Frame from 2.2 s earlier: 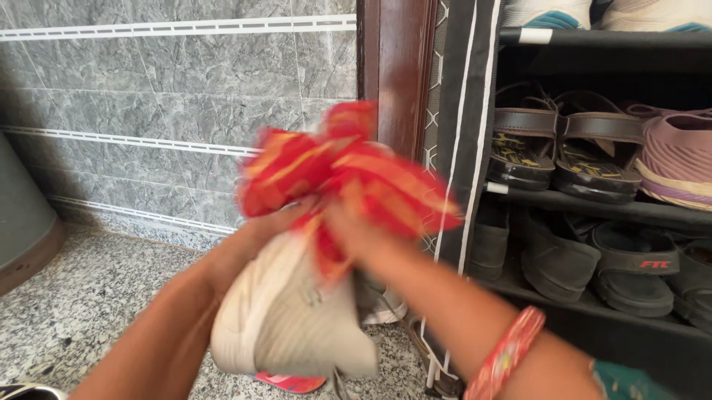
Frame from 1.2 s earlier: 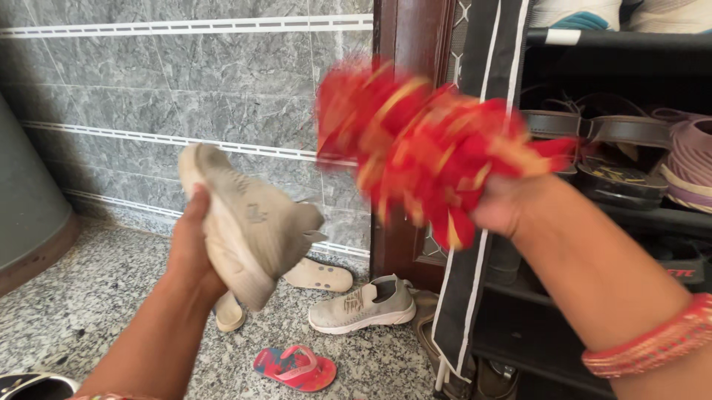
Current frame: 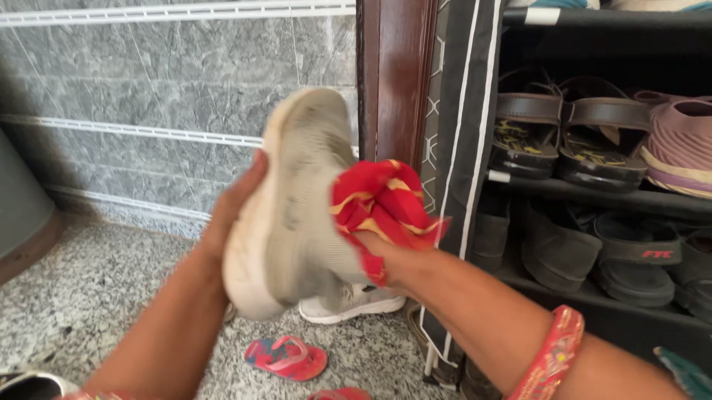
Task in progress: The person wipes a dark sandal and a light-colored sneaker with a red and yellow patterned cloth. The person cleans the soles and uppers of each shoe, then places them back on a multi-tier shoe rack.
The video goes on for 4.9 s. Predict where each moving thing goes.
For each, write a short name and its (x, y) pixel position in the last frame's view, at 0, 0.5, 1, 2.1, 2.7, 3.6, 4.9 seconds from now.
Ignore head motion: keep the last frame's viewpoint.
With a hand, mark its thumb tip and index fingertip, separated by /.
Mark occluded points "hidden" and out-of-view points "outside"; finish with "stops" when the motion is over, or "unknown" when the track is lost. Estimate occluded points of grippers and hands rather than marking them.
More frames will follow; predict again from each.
red and yellow patterned cloth: (384, 209) (349, 182) (264, 197) (346, 176) (264, 258) (331, 261) (246, 243)
light grey knit sneaker: (295, 206) (254, 234) (171, 197) (223, 209) (251, 159) (241, 300) (188, 178)
left hand: (262, 151)/(315, 164) (228, 178)/(210, 183) (219, 161)/(248, 139) (219, 207)/(183, 195) (225, 189)/(249, 183) (294, 231)/(277, 176) (182, 206)/(176, 203)
right hand: (335, 225)/(328, 218) (359, 196)/(352, 172) (280, 260)/(278, 210) (365, 156)/(360, 150) (263, 242)/(266, 211) (317, 205)/(315, 168) (212, 228)/(221, 201)

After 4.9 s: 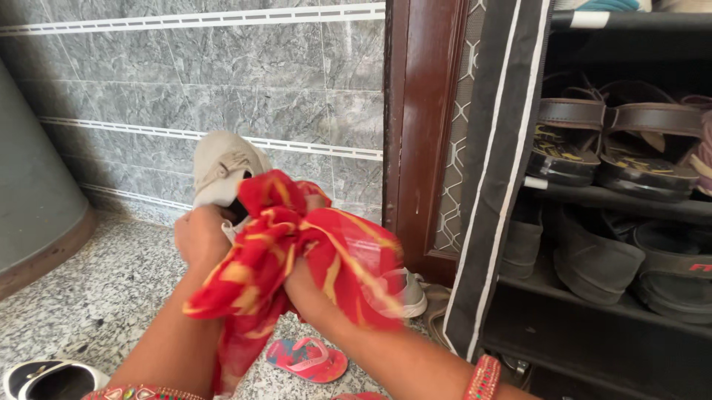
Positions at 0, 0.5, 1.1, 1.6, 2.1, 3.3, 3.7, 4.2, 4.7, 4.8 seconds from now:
red and yellow patterned cloth: (289, 250) (392, 210) (384, 198) (344, 209) (337, 226) (274, 265) (435, 159) (399, 210) outside outside
light grey knit sneaker: (228, 183) (311, 203) (299, 230) (321, 297) (275, 197) (299, 178) (325, 289) (319, 229) (528, 142) (628, 95)
left hand: (222, 210)/(215, 207) (275, 159)/(288, 168) (295, 176)/(326, 192) (347, 173)/(375, 183) (260, 174)/(307, 169) (287, 184)/(323, 197) (328, 185)/(370, 221) (270, 165)/(320, 177) (447, 43)/(526, 48) outside
right hand: (258, 234)/(266, 207) (378, 178)/(369, 172) (360, 170)/(359, 145) (323, 219)/(332, 186) (340, 246)/(336, 216) (275, 314)/(254, 237) (413, 149)/(400, 157) (362, 210)/(351, 221) outside outside

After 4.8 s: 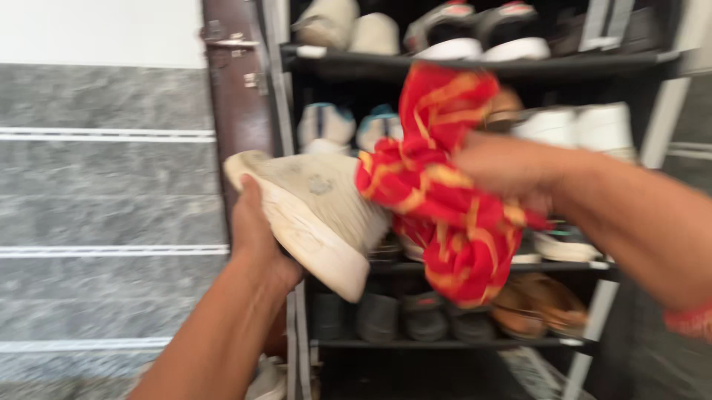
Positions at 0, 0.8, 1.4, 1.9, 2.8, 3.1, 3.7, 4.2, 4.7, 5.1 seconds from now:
red and yellow patterned cloth: (445, 189) outside (471, 266) (407, 343) (465, 383) (399, 387) (350, 375) (405, 353) (502, 390) (447, 388)
light grey knit sneaker: (311, 217) (646, 396) (402, 363) outside outside outside outside outside outside outside
left hand: (246, 173)/(304, 169) (503, 275)/(479, 288) (412, 311)/(404, 307) (342, 355)/(329, 357) (351, 361)/(344, 369) (345, 354)/(337, 358) (335, 349)/(324, 361) (336, 352)/(324, 362) (353, 374)/(338, 373) outside/(389, 384)
right hand: (419, 175)/(406, 175) (671, 304)/(677, 313) (447, 261)/(452, 263) (387, 343)/(381, 336) outside outside/(415, 393) outside outside outside outside/(466, 395)

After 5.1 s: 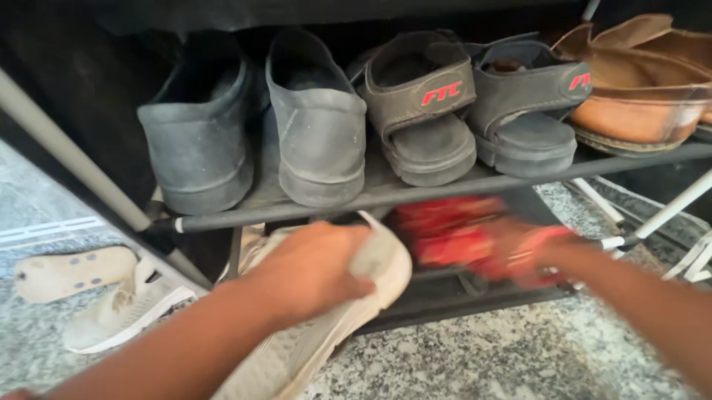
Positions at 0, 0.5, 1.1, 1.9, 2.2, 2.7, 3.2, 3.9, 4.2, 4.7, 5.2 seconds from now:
red and yellow patterned cloth: (456, 236) (516, 244) (430, 260) (361, 248) (360, 251) (341, 290) outside outside outside (187, 310) outside
light grey knit sneaker: (317, 306) (494, 311) (334, 267) (215, 271) (199, 299) outside hidden hidden hidden hidden hidden
light grey knit sneaker: (128, 311) (128, 311) (128, 311) (128, 311) (128, 311) (128, 311) (128, 311) (128, 311) (128, 311) (128, 311) outside
left hand: (368, 293)/(364, 259) (456, 360)/(466, 371) (288, 264)/(291, 225) (282, 236)/(276, 241) (281, 245)/(275, 247) (209, 273)/(216, 250) outside outside outside outside outside
right hand: (502, 266)/(483, 241) (490, 230)/(471, 233) (399, 223)/(399, 235) (303, 250)/(311, 241) (287, 250)/(302, 241) (294, 276)/(310, 268) outside outside outside (179, 302)/(184, 287) outside

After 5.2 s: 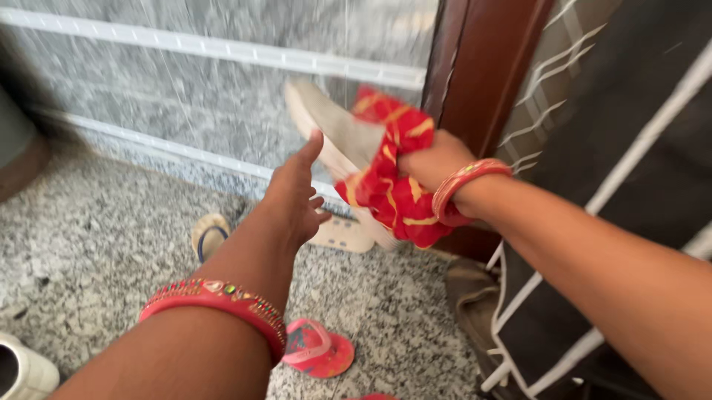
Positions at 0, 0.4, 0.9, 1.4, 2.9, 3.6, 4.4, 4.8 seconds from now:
red and yellow patterned cloth: (395, 178) (576, 99) outside (411, 201) (624, 19) (615, 23) (642, 37) (621, 92)
light grey knit sneaker: (345, 150) (297, 29) (638, 280) (356, 136) (385, 100) (355, 70) (304, 48) (586, 84)
left hand: (314, 143)/(303, 170) outside (469, 30)/(526, 124) (312, 74)/(351, 88) (233, 123)/(312, 61) (199, 70)/(300, 6) (141, 25)/outside (398, 33)/(349, 64)
right hand: (400, 168)/(398, 159) (568, 53)/(533, 79) outside (427, 213)/(383, 154) outside/(514, 14) (535, 13)/(481, 37) outside (570, 50)/(564, 38)

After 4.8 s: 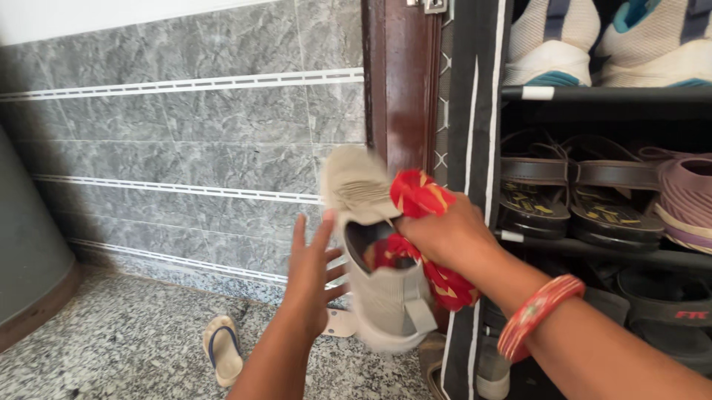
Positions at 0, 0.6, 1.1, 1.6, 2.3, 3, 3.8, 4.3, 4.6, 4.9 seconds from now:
red and yellow patterned cloth: (428, 233) (400, 185) (333, 280) (471, 113) (325, 279) (327, 224) (411, 181) (331, 234) (381, 192) (316, 239)
light grey knit sneaker: (376, 247) (323, 237) (291, 205) (413, 271) (288, 235) (306, 234) (369, 276) (329, 276) (322, 279) (330, 293)
left hand: (334, 215)/(318, 217) (288, 245)/(299, 234) (294, 236)/(296, 221) (378, 258)/(383, 219) (317, 233)/(329, 213) (267, 232)/(276, 214) (333, 258)/(336, 223) (280, 259)/(259, 211) (277, 272)/(267, 214) (295, 265)/(268, 195)
right hand: (401, 220)/(406, 211) (380, 167)/(380, 146) (352, 306)/(333, 250) (457, 110)/(479, 90) (326, 294)/(339, 239) (328, 243)/(330, 214) (402, 189)/(412, 158) (337, 263)/(340, 208) (359, 204)/(359, 183) (298, 275)/(298, 231)

